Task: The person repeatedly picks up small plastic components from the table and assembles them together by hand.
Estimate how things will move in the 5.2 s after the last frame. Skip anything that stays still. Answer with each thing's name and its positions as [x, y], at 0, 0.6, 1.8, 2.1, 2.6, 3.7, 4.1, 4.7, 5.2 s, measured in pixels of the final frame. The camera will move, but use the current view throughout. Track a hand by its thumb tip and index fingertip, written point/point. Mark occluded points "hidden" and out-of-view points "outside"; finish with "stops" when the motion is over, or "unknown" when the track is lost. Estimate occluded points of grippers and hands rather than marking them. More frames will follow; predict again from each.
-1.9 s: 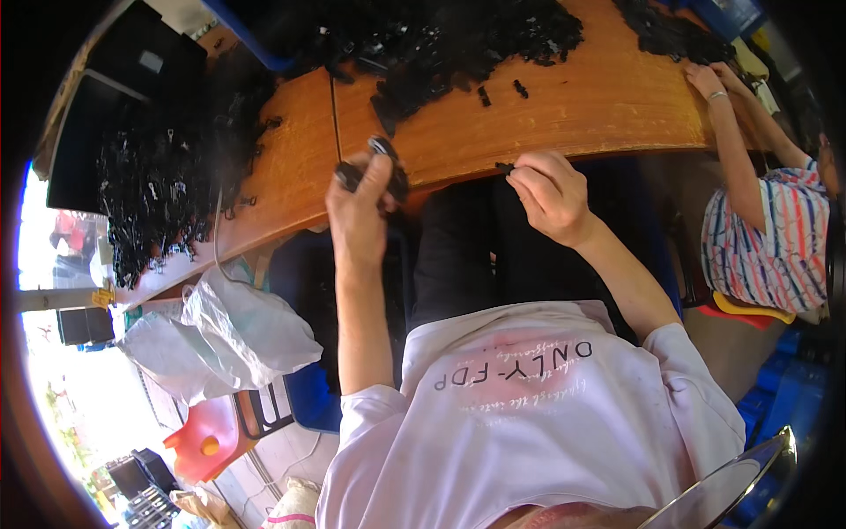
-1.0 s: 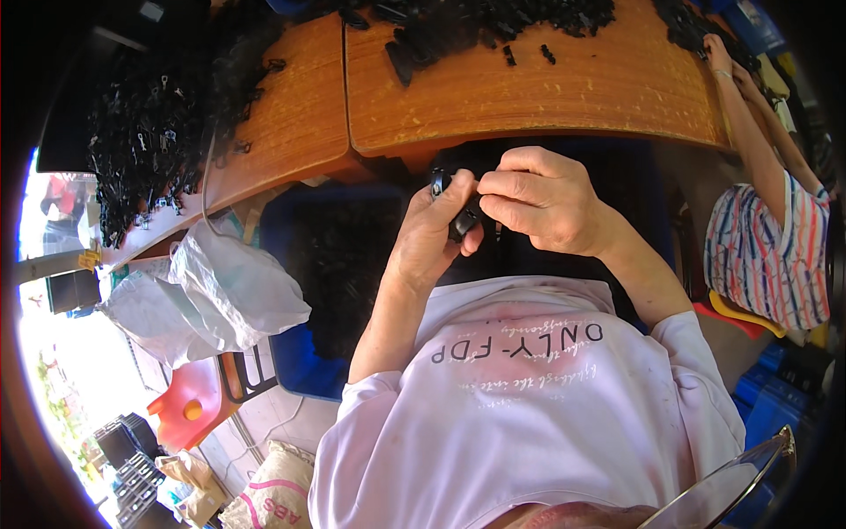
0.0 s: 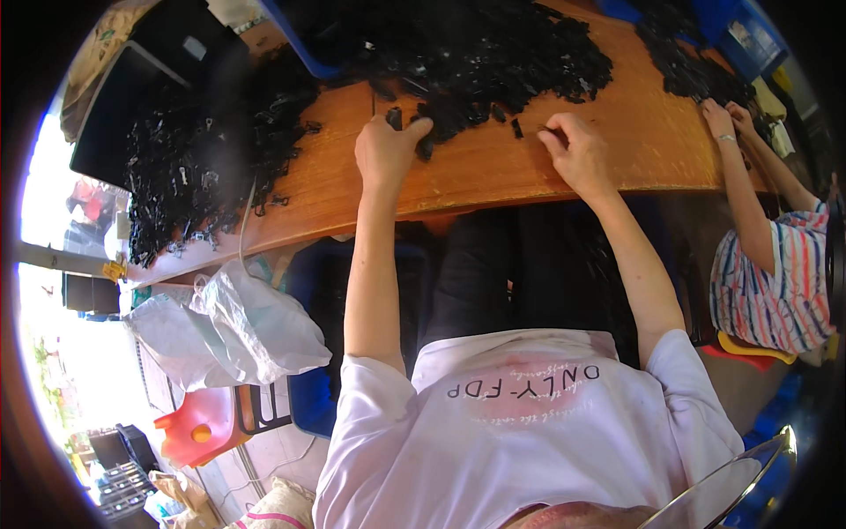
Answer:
bunch of black plastic housings: [394, 119] [447, 210] [393, 272] hidden hidden hidden hidden hidden hidden
small black plastic clip: [517, 128] [517, 128] [517, 128] [517, 122] [500, 171] hidden hidden hidden hidden
black oblong plastic housing: hidden [454, 155] [454, 155] [454, 155] [466, 195] [473, 247] [472, 225] hidden hidden
bunch of black plastic housings: hidden hidden hidden hidden hidden hidden hidden [440, 119] [436, 182]
small black plastic clip: hidden hidden hidden hidden hidden hidden hidden [539, 132] [540, 167]
left hand: [420, 123]/[400, 125] [462, 204]/[456, 192] [417, 277]/[409, 264] [419, 190]/[399, 155] [469, 205]/[469, 187] [466, 211]/[497, 231] [471, 215]/[486, 227] [447, 125]/[446, 104] [432, 165]/[440, 167]
right hand: [548, 133]/[555, 129] [538, 210]/[538, 205] [496, 239]/[499, 224] [525, 126]/[527, 121] [513, 179]/[516, 174] [504, 237]/[494, 235] [546, 139]/[536, 131] [552, 139]/[548, 129] [555, 182]/[553, 174]

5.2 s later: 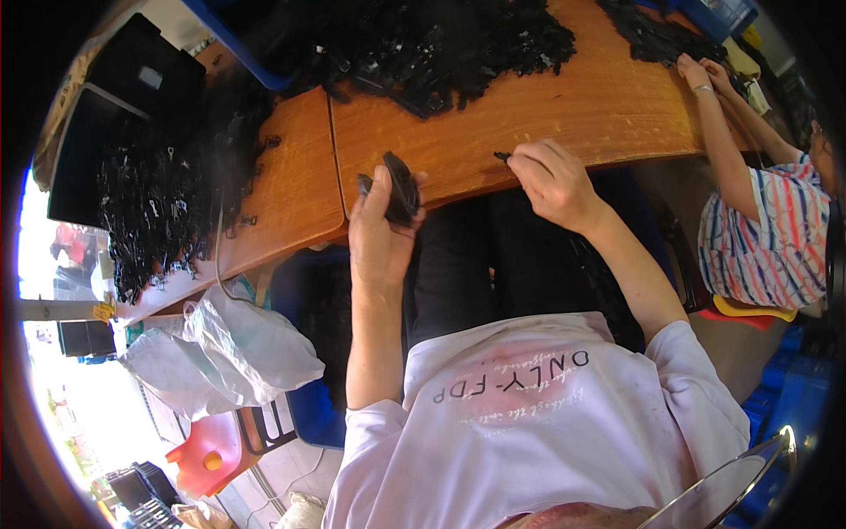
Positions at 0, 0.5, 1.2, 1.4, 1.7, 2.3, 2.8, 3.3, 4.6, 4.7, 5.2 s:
bunch of black plastic housings: [394, 189] [444, 228] [419, 226] [388, 189] [389, 102] [396, 167] [429, 221] [432, 226] [391, 290] hidden hidden
small black plastic clip: [502, 156] [471, 216] hidden hidden hidden hidden hidden hidden hidden hidden hidden
small black plastic clip: hidden hidden hidden hidden hidden [528, 126] [472, 188] [457, 217] hidden hidden hidden
left hand: [387, 173]/[397, 172] [445, 227]/[452, 205] [436, 214]/[442, 205] [396, 172]/[398, 165] [393, 110]/[395, 82] [402, 168]/[397, 155] [430, 215]/[427, 190] [444, 222]/[445, 196] [412, 304]/[402, 279] [376, 311]/[358, 281] [418, 96]/[394, 96]
right hand: [521, 169]/[517, 162] [486, 225]/[486, 219] [460, 257]/[450, 235] [478, 186]/[469, 162] [551, 70]/[557, 57] [540, 132]/[540, 127] [491, 198]/[491, 188] [471, 228]/[469, 218] [460, 218]/[450, 197] [492, 143]/[480, 125] [495, 110]/[489, 102]

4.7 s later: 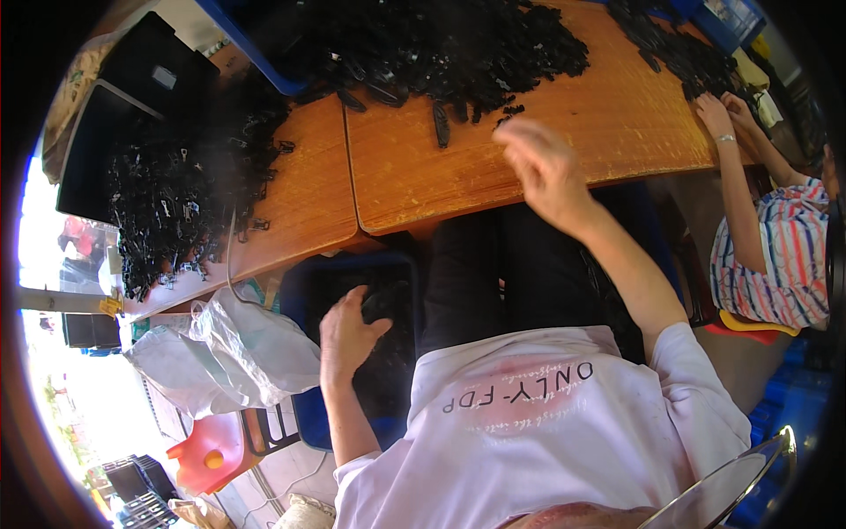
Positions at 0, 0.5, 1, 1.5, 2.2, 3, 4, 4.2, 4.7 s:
black oblong plastic housing: [440, 124] [438, 135] [408, 164] [467, 149] [458, 150] [462, 244] [332, 95] hidden hidden
small black plastic clip: hidden [489, 116] [497, 124] [480, 131] [477, 129] hidden hidden hidden hidden
bunch of black plastic housings: hidden hidden hidden hidden hidden hidden hidden [357, 102] [406, 188]
small black plastic clip: hidden hidden hidden hidden hidden hidden [510, 120] [513, 118] [503, 141]
left hand: [386, 321]/[369, 290] [433, 108]/[409, 107] [416, 160]/[403, 146] [468, 142]/[468, 126] [452, 140]/[455, 126] [456, 205]/[479, 215] [356, 87]/[341, 89] [355, 87]/[333, 98] [396, 168]/[411, 160]
right hand: [506, 158]/[495, 140] [509, 123]/[503, 116] [512, 126]/[503, 120] [497, 133]/[493, 132] [485, 130]/[487, 126] [488, 229]/[484, 232] [513, 122]/[510, 110] [516, 121]/[517, 112] [507, 145]/[516, 141]

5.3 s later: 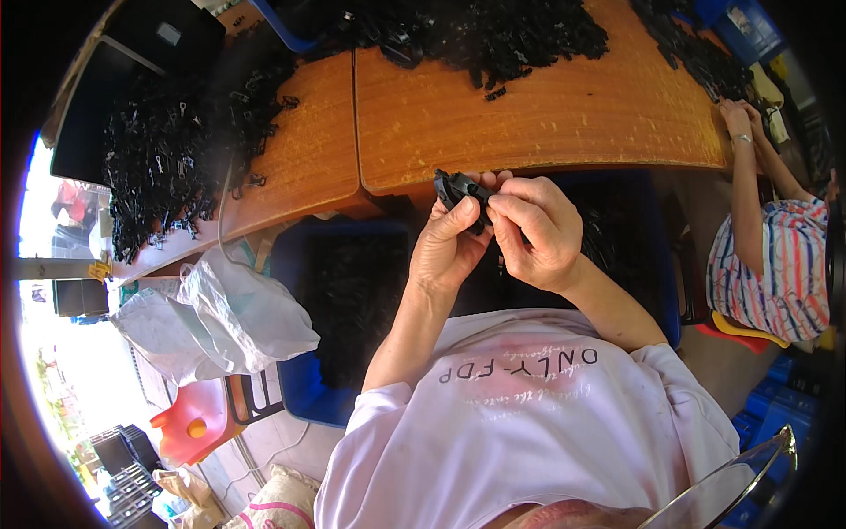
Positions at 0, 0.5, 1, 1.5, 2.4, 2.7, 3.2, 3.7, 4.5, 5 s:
bunch of black plastic housings: [463, 197] [468, 202] [474, 213] [448, 152] [378, 75] [448, 169] [460, 201] [465, 216] [462, 250] hidden
small black plastic clip: [496, 94] [496, 94] [496, 94] [496, 94] [484, 109] [493, 152] [487, 198] hidden hidden hidden
left hand: [469, 205]/[470, 176] [458, 178]/[478, 190] [481, 203]/[493, 210] [465, 158]/[462, 148] [370, 86]/[370, 70] [453, 163]/[456, 146] [472, 199]/[473, 179] [471, 201]/[483, 203] [485, 268]/[477, 254] [325, 190]/[322, 173]
right hand: [494, 205]/[498, 198] [501, 207]/[500, 206] [503, 210]/[494, 199] [497, 139]/[490, 121] [495, 117]/[499, 113] [511, 161]/[510, 155] [498, 206]/[499, 200] [505, 222]/[500, 221] [483, 254]/[476, 239] [536, 92]/[531, 76]

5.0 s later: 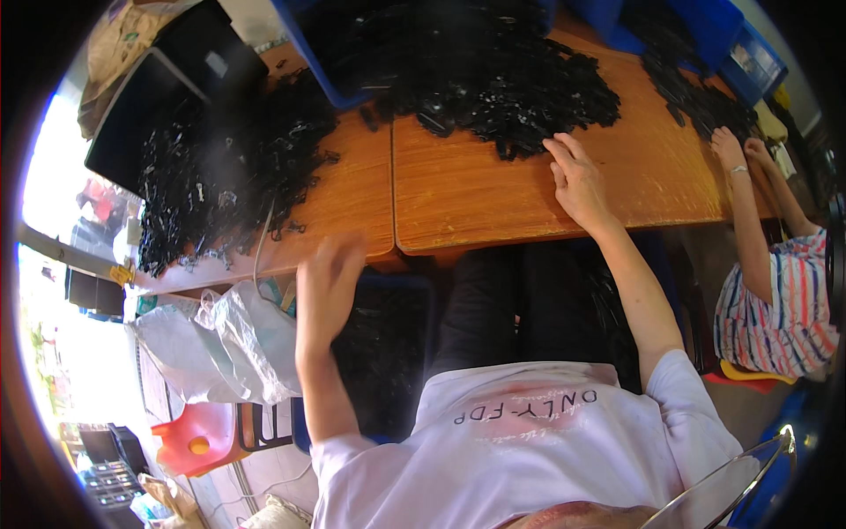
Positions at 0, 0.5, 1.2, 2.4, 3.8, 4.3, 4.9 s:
bunch of black plastic housings: hidden hidden [483, 265] [418, 186] [470, 245] [463, 246] [434, 209]
small black plastic clip: hidden [540, 158] [500, 254] hidden hidden hidden hidden
left hand: [360, 250]/[357, 234] [372, 145]/[377, 125] [488, 276]/[486, 255] [431, 178]/[431, 179] [482, 242]/[485, 231] [481, 236]/[485, 244] [362, 130]/[340, 132]
right hand: [551, 164]/[546, 148] [549, 167]/[543, 155] [512, 261]/[516, 255] [541, 197]/[537, 179] [504, 240]/[506, 235] [499, 277]/[483, 259] [562, 151]/[562, 134]

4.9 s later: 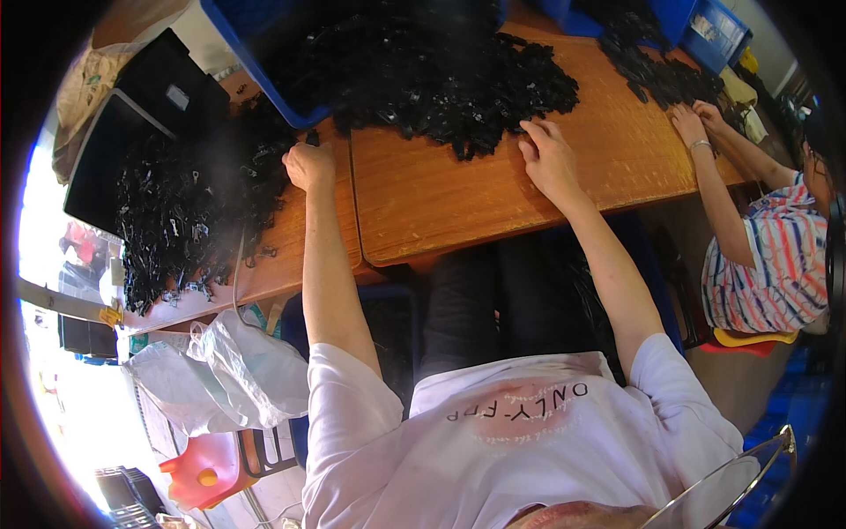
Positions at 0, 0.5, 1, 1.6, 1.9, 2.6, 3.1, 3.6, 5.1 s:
bunch of black plastic housings: [402, 214] [382, 191] [431, 259] [436, 272] [393, 294] hidden hidden hidden hidden
small black plastic clip: [521, 128] [515, 158] [468, 251] hidden hidden hidden hidden hidden hidden
black oblong plastic housing: hidden hidden hidden hidden hidden hidden hidden [416, 167] [476, 283]
small black plastic clip: hidden hidden hidden hidden hidden hidden hidden [531, 168] [487, 273]
left hand: [329, 143]/[308, 147] [380, 196]/[372, 187] [462, 268]/[454, 245] [456, 268]/[450, 250] [415, 294]/[410, 279] [365, 82]/[336, 75] [387, 119]/[368, 106] [415, 140]/[401, 124] [461, 271]/[486, 265]
right hand: [527, 143]/[525, 126] [524, 163]/[522, 160] [479, 260]/[481, 252] [475, 294]/[471, 284] [457, 292]/[447, 276] [493, 161]/[491, 137] [506, 153]/[506, 140] [537, 173]/[539, 164] [505, 274]/[503, 269]

